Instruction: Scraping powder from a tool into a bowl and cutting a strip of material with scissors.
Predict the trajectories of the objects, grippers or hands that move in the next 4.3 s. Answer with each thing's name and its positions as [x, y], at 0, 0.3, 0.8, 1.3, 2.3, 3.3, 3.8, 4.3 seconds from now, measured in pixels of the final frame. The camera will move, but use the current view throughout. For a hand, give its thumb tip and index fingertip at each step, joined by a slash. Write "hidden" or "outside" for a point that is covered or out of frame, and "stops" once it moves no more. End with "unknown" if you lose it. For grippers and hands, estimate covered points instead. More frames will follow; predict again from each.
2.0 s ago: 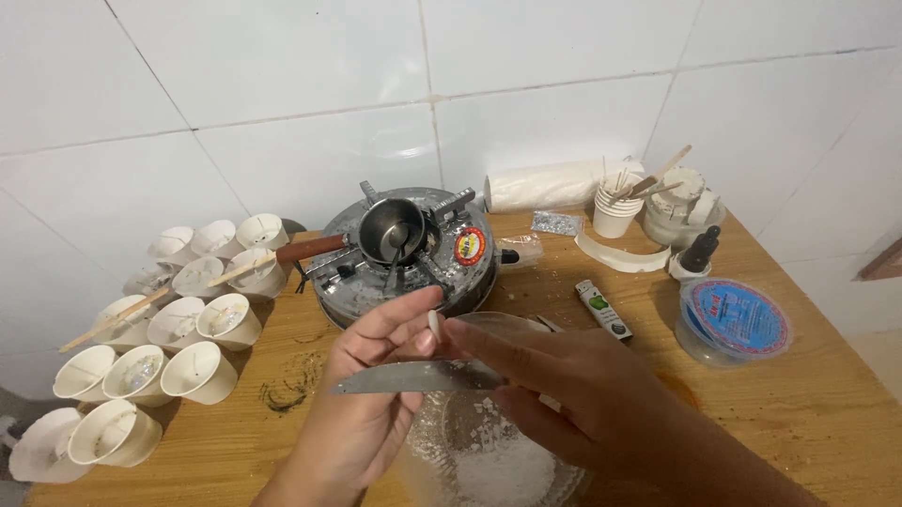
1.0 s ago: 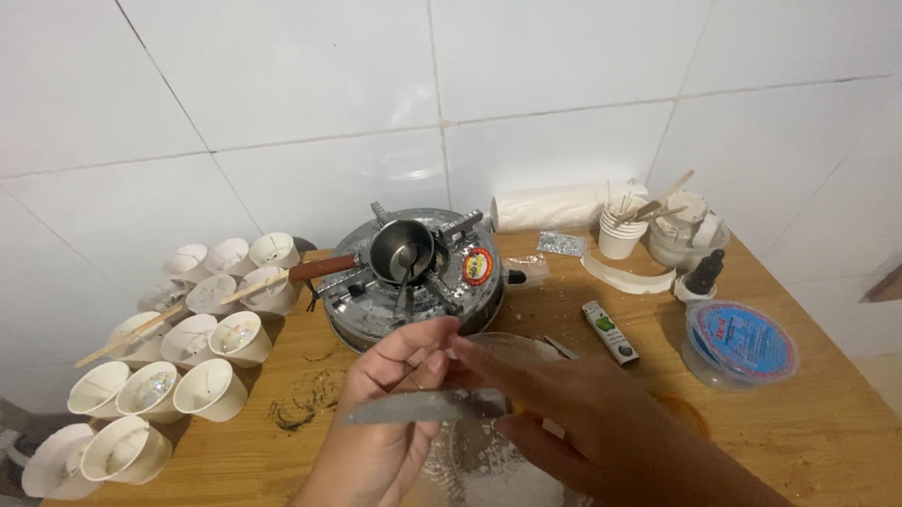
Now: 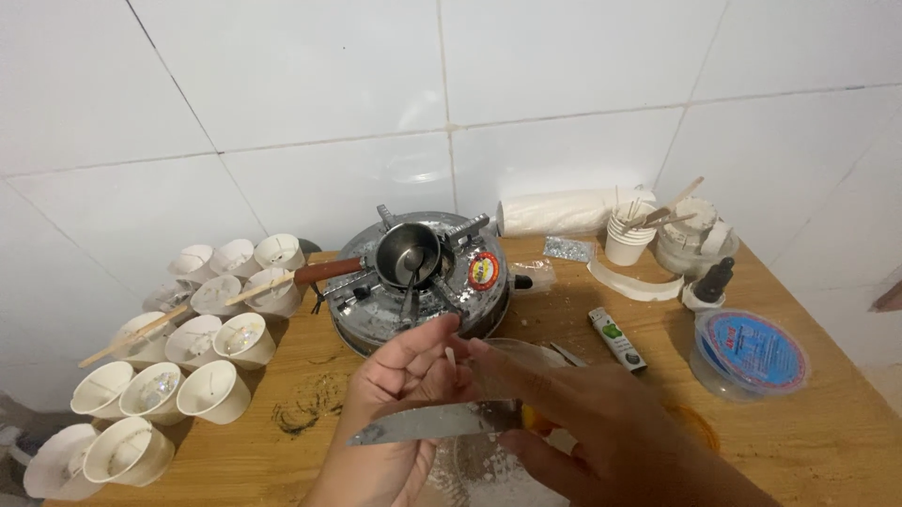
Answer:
knife with orange handle: [507, 415] [508, 413] [496, 405] [491, 401] [492, 396] [504, 400] stops
small white wax piece: [451, 358] [455, 366] [468, 376] [471, 381] [476, 383] [488, 381] stops
left hand: [446, 362]/[455, 323] [447, 364]/[454, 330] [467, 393]/[471, 342] [453, 414]/[463, 348] [469, 395]/[473, 347] [490, 399]/[495, 369] [487, 394]/[497, 380] [493, 408]/[492, 372]
right hand: [510, 437]/[476, 347] [507, 438]/[474, 354] [507, 425]/[469, 363] [509, 420]/[466, 363] [507, 412]/[465, 364] [511, 416]/[473, 345] [510, 406]/[469, 353] [506, 416]/[467, 346]

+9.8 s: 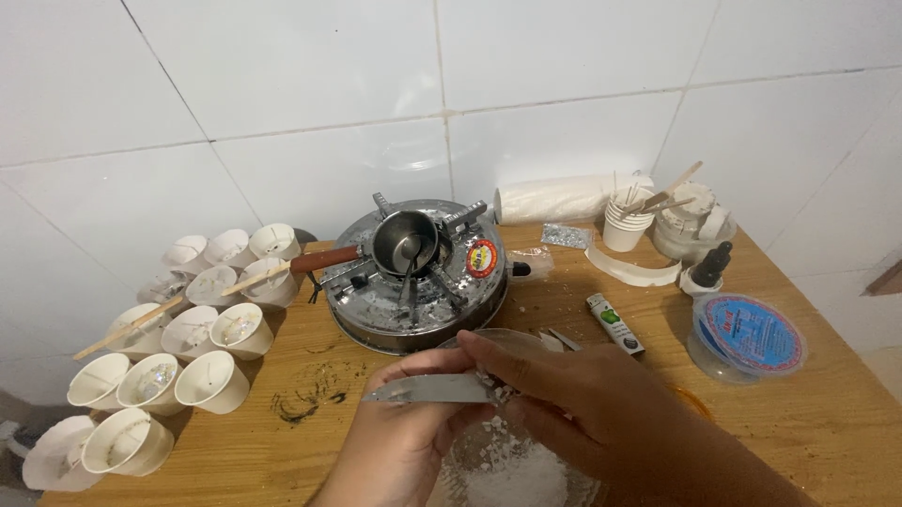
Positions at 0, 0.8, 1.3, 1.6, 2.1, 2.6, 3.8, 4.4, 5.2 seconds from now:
knife with orange handle: [500, 390] [499, 378] [509, 374] [516, 382] [513, 402] [526, 402] [601, 403] [579, 412] [579, 412]
clear plastic bowl: [510, 430] [510, 430] [510, 430] [510, 430] [510, 430] [510, 430] [485, 408] [485, 404] [487, 401]
scissors: [572, 345] [572, 345] [572, 345] [572, 345] [572, 345] [572, 345] [572, 345] [625, 395] [635, 395]
left hand: [480, 387]/[489, 364] [490, 387]/[492, 365] [462, 364]/[481, 340] [474, 377]/[451, 393] [472, 382]/[469, 385] [482, 385]/[488, 379] [417, 409]/[429, 335] [403, 407]/[422, 331] [423, 394]/[423, 325]
right hand: [509, 405]/[462, 339] [508, 393]/[466, 334] [520, 386]/[472, 334] [527, 398]/[481, 338] [533, 413]/[489, 349] [544, 419]/[495, 390] [646, 435]/[620, 403] [647, 433]/[629, 382] [663, 424]/[675, 399]

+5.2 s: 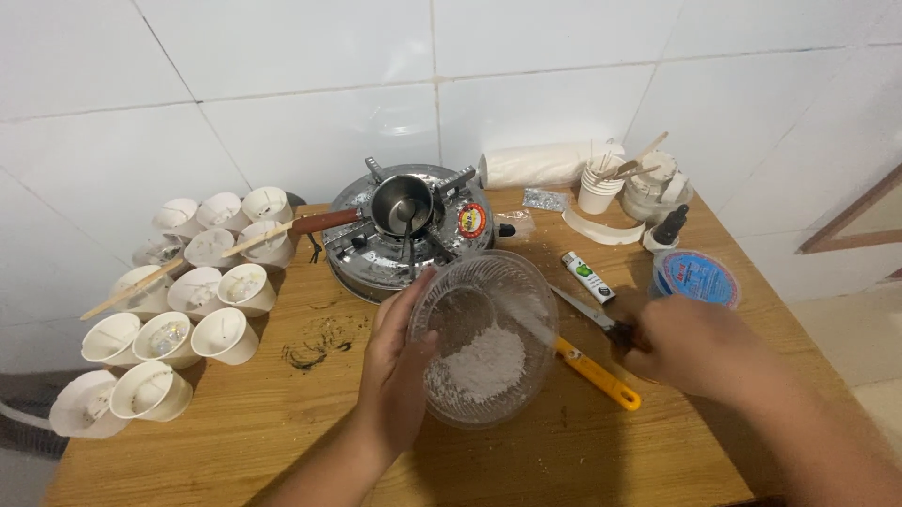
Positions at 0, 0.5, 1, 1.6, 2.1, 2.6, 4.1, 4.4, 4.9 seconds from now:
scissors: [606, 324] [585, 382] [566, 382] [541, 391] [548, 394] [545, 398] [534, 368] [535, 381] [529, 399]
right hand: [625, 353]/[634, 334] [615, 433]/[606, 398] [602, 425]/[617, 390] [576, 414]/[555, 385] [590, 422]/[607, 405] [577, 418]/[584, 407] [564, 391]/[562, 381] [576, 411]/[590, 392] [565, 421]/[554, 389]

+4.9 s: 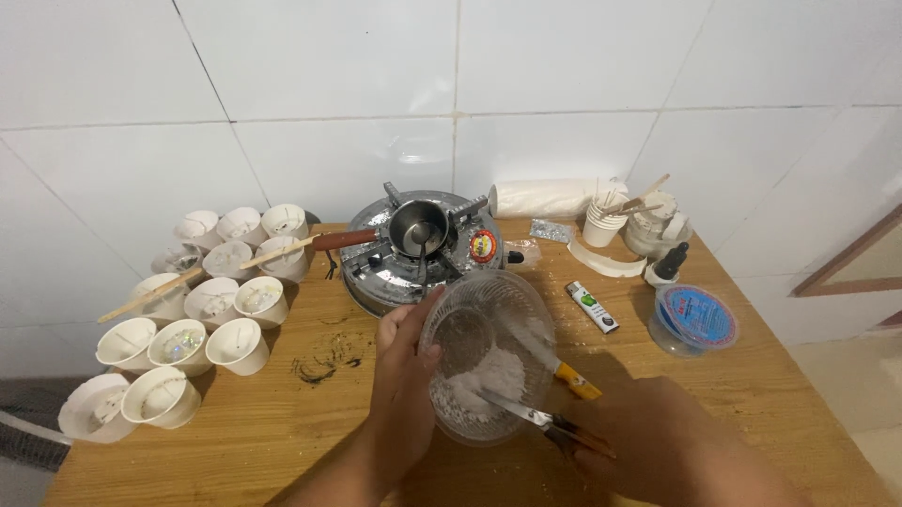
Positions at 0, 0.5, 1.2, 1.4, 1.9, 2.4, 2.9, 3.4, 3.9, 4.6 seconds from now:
scissors: [541, 418] [550, 421] [556, 397] [564, 390] [552, 416] [566, 418] [565, 411] [544, 420] [562, 404] [556, 421]
right hand: [569, 447]/[558, 416] [593, 445]/[588, 434] [592, 417]/[595, 408] [596, 422]/[600, 399] [582, 438]/[592, 425] [597, 440]/[616, 434] [605, 448]/[590, 418] [583, 443]/[573, 424] [599, 437]/[607, 424] [596, 448]/[579, 428]

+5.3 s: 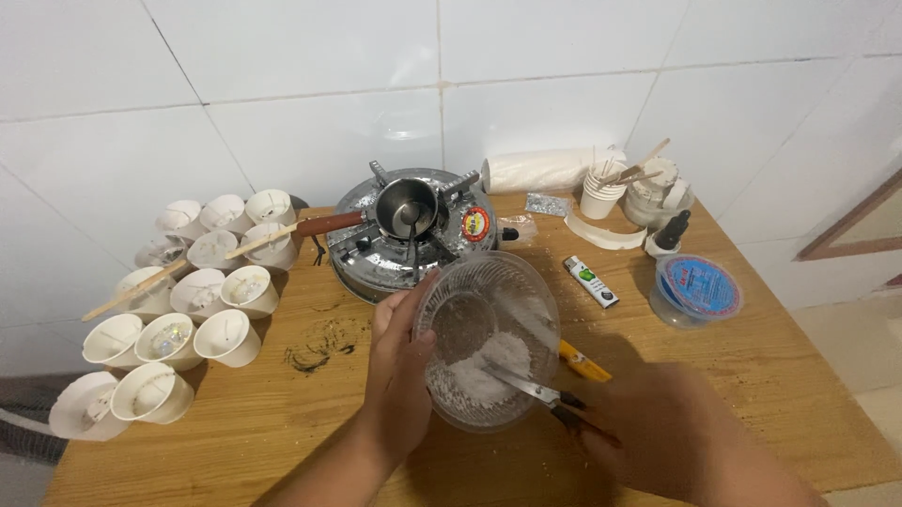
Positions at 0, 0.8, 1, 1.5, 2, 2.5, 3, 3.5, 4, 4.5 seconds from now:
scissors: [547, 396] [557, 383] [553, 390] [570, 386] [577, 377] [555, 407] [534, 413] [527, 410] [559, 407] [561, 406]
right hand: [590, 430]/[585, 406] [601, 416]/[593, 388] [595, 418]/[582, 392] [606, 410]/[586, 376] [612, 404]/[619, 390] [598, 438]/[609, 417] [568, 448]/[583, 439] [563, 443]/[544, 394] [584, 442]/[583, 405] [570, 431]/[588, 418]

